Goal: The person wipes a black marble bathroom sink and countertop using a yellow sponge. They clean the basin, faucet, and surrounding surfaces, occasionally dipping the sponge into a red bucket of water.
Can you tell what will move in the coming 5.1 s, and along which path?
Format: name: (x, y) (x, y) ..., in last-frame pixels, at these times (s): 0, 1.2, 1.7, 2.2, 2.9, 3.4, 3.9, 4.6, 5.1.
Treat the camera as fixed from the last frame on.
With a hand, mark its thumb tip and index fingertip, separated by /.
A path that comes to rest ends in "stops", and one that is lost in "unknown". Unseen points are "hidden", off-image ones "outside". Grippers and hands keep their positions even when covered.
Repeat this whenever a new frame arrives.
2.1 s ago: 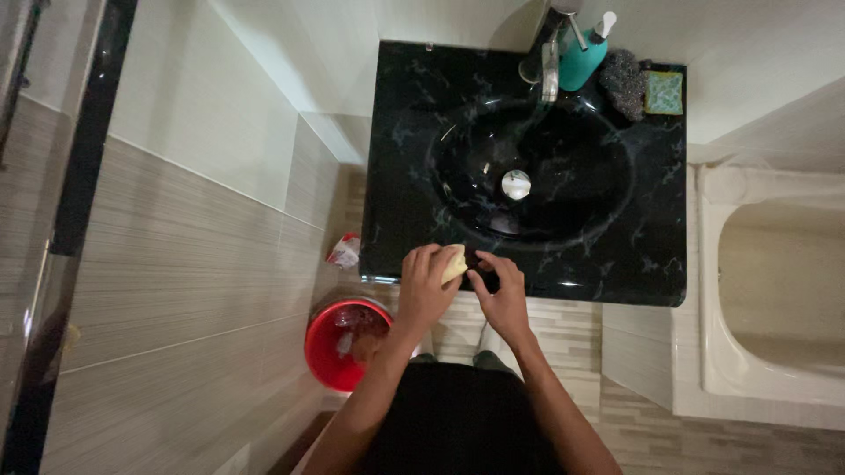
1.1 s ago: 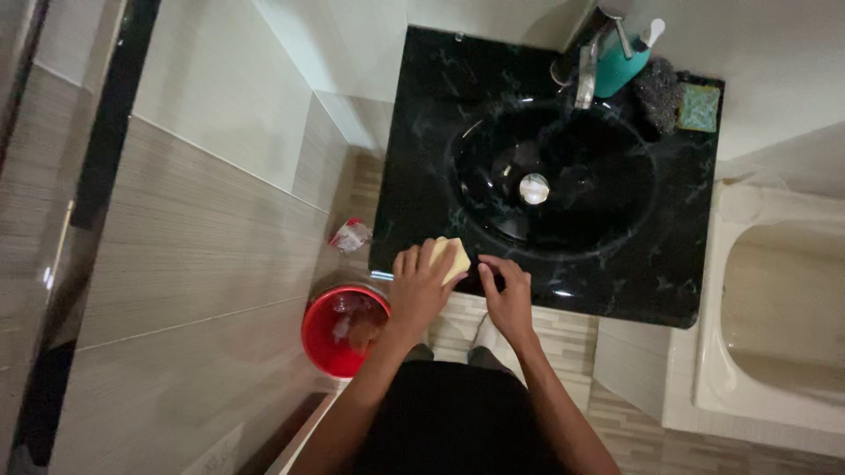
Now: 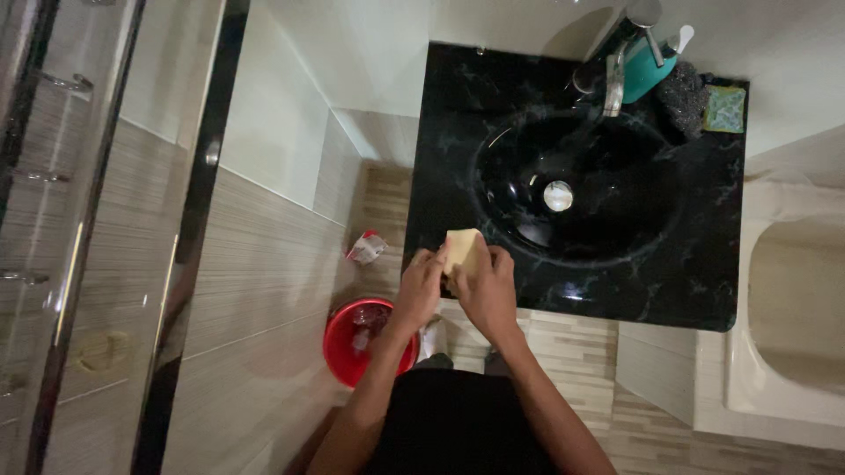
pale yellow folded sponge cloth: (461, 251) (446, 249) (438, 192) (424, 239) (429, 226) (424, 113) (425, 157) (412, 50) (446, 119)
left hand: (439, 261)/(451, 240) (383, 249)/(396, 248) (382, 251)/(391, 247) (386, 257)/(397, 257) (387, 233)/(397, 233) (383, 192)/(391, 193) (380, 167)/(388, 167) (376, 140)/(381, 143) (409, 129)/(407, 124)
right hand: (459, 269)/(482, 236) (445, 272)/(449, 234) (435, 216)/(442, 180) (427, 263)/(427, 226) (429, 248)/(431, 212) (418, 134)/(429, 97) (430, 183)/(428, 141) (411, 79)/(415, 35) (447, 143)/(455, 100)

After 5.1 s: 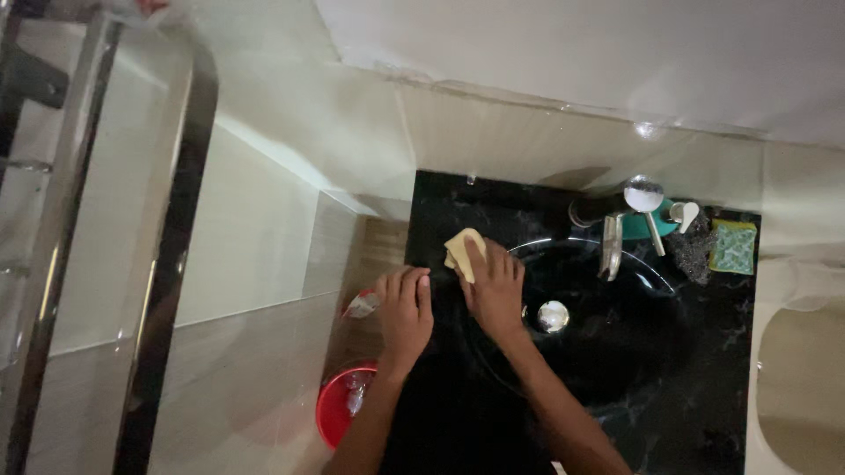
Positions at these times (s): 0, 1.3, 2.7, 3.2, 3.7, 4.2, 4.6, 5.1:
pale yellow folded sponge cloth: (463, 252) (530, 215) (437, 212) (472, 249) (530, 197) (513, 240) (515, 216) (456, 216)
left hand: (426, 278)/(424, 269) (428, 281)/(426, 271) (400, 279)/(399, 270) (425, 282)/(424, 272) (424, 282)/(424, 273) (427, 277)/(428, 269) (415, 276)/(414, 267) (399, 280)/(396, 271)
right hand: (464, 272)/(474, 237) (514, 242)/(537, 207) (438, 234)/(439, 198) (469, 278)/(480, 240) (519, 218)/(540, 185) (503, 264)/(522, 230) (505, 242)/(522, 206) (458, 242)/(459, 205)

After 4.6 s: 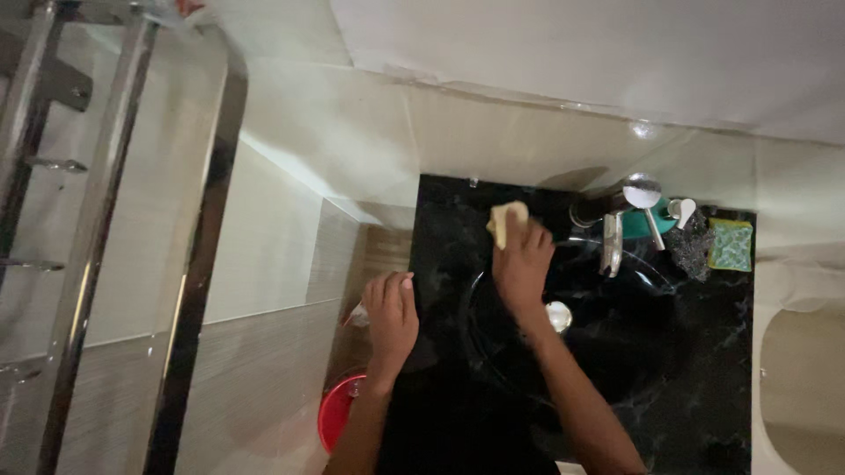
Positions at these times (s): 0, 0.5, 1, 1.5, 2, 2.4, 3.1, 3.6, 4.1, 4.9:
pale yellow folded sponge cloth: (507, 220) (448, 222) (425, 265) (416, 218) (433, 324) (420, 290) (490, 415) (439, 414) (600, 426) (673, 455)
left hand: (410, 282)/(409, 273) (394, 287)/(391, 278) (387, 292)/(386, 280) (385, 299)/(385, 290) (385, 340)/(388, 329) (388, 373)/(389, 363) (405, 464)/(408, 446) outside/(405, 462) outside/(482, 458) outside
right hand: (498, 246)/(513, 211) (451, 248)/(451, 211) (430, 293)/(426, 254) (419, 242)/(415, 205) (438, 350)/(431, 315) (421, 314)/(417, 285) (491, 436)/(492, 412) (445, 435)/(447, 410) (582, 441)/(603, 421) (661, 471)/(684, 453)

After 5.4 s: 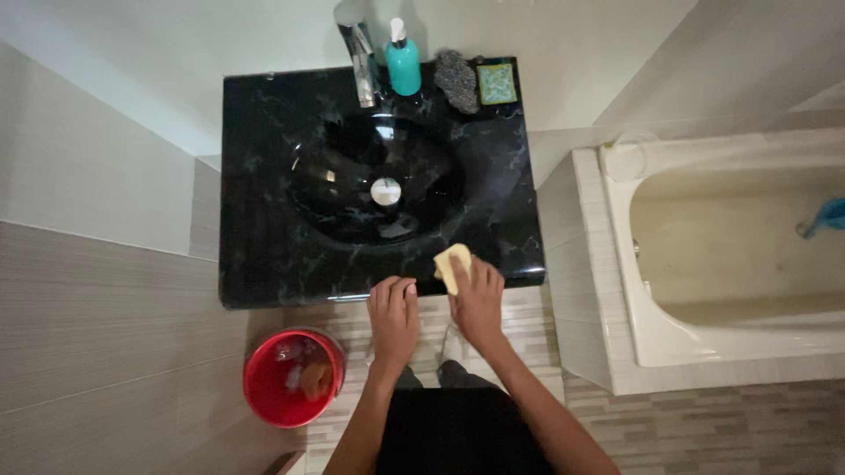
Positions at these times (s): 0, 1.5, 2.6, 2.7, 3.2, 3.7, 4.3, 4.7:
pale yellow folded sponge cloth: (452, 265) (509, 132) (511, 131) (506, 143) (542, 137) (560, 125) (564, 127) (543, 129)
green and yellow scouring pad: (496, 83) (496, 83) (496, 83) (496, 83) (496, 83) (496, 83) (504, 95) (494, 115)
left hand: (413, 289)/(412, 281) (459, 190)/(456, 184) (467, 158)/(464, 153) (471, 157)/(468, 152) (516, 127)/(509, 114) (527, 95)/(517, 67) (512, 110)/(515, 90) (486, 112)/(481, 103)
right hand: (455, 293)/(455, 255) (502, 154)/(515, 117) (505, 157)/(516, 116) (502, 172)/(510, 128) (534, 160)/(550, 122) (552, 135)/(566, 111) (558, 131)/(571, 112) (538, 140)/(552, 112)

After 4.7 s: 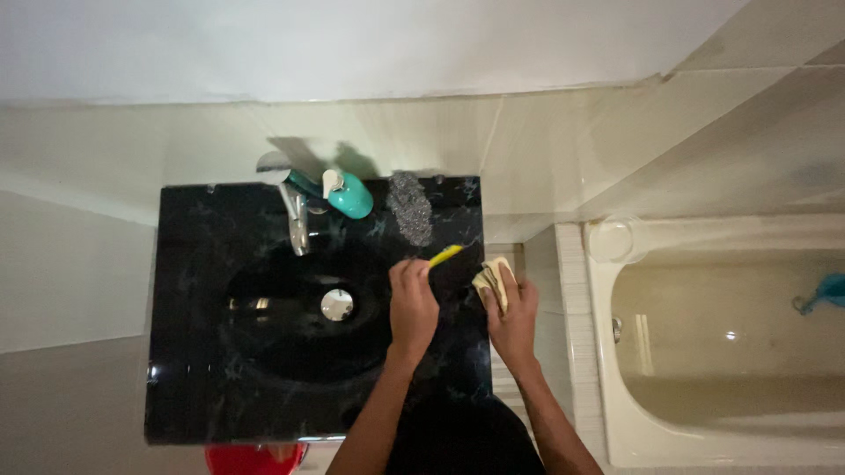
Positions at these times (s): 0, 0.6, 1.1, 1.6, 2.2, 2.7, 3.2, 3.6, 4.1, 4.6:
pale yellow folded sponge cloth: (492, 281) (466, 250) (457, 204) (456, 246) (454, 213) (451, 243) (448, 222) (465, 270) (502, 267) (505, 250)
green and yellow scouring pad: (444, 256) (394, 260) (388, 248) (391, 248) (391, 245) (392, 247) (392, 248) (401, 251) (441, 209) (468, 208)
left hand: (426, 272)/(422, 261) (381, 280)/(382, 268) (377, 263)/(375, 253) (375, 262)/(375, 252) (377, 259)/(375, 248) (378, 259)/(377, 249) (375, 257)/(376, 248) (387, 261)/(386, 251) (431, 219)/(430, 208) (466, 223)/(467, 208)
right hand: (488, 291)/(502, 265) (463, 275)/(466, 237) (455, 229)/(457, 193) (456, 274)/(457, 234) (452, 242)/(453, 205) (450, 271)/(450, 230) (445, 249)/(446, 211) (461, 293)/(467, 258) (499, 270)/(510, 251) (500, 253)/(509, 236)

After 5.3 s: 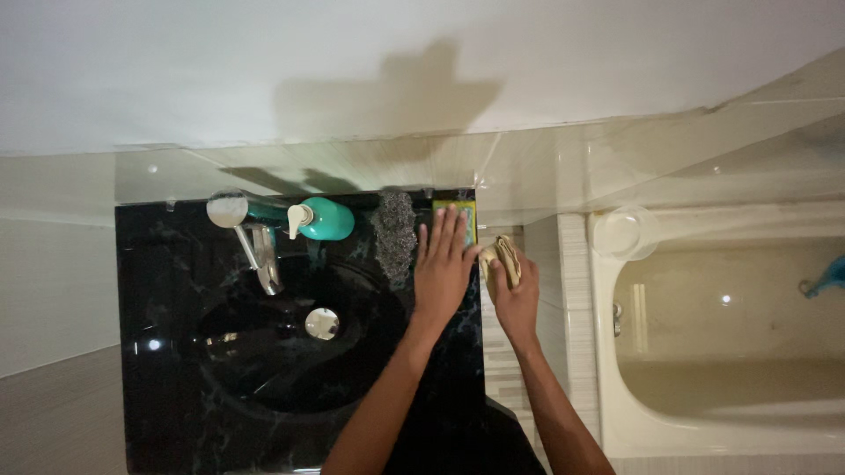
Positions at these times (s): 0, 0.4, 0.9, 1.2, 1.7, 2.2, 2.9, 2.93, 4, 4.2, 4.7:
pale yellow folded sponge cloth: (502, 260) (504, 264) (474, 288) (452, 287) (423, 301) (415, 275) (392, 229) (390, 223) (386, 216) (399, 260) (445, 275)
grey steel wool scrubber: (395, 236) (395, 236) (395, 236) (376, 251) (330, 307) (310, 310) (306, 294) (306, 292) (304, 296) (309, 298) (317, 309)
left hand: (481, 248)/(462, 213) (463, 262)/(451, 235) (423, 257)/(407, 219) (385, 267)/(377, 241) (347, 317)/(332, 294) (333, 320)/(321, 296) (330, 308)/(316, 286) (330, 308)/(316, 286) (330, 312)/(316, 288) (334, 313)/(318, 289) (340, 322)/(325, 297)
right hand: (497, 263)/(506, 246) (497, 268)/(506, 250) (472, 311)/(479, 279) (448, 311)/(453, 277) (412, 316)/(423, 292) (406, 305)/(417, 265) (400, 256)/(397, 219) (397, 254)/(395, 216) (390, 248)/(389, 208) (398, 289)/(401, 250) (435, 300)/(450, 265)

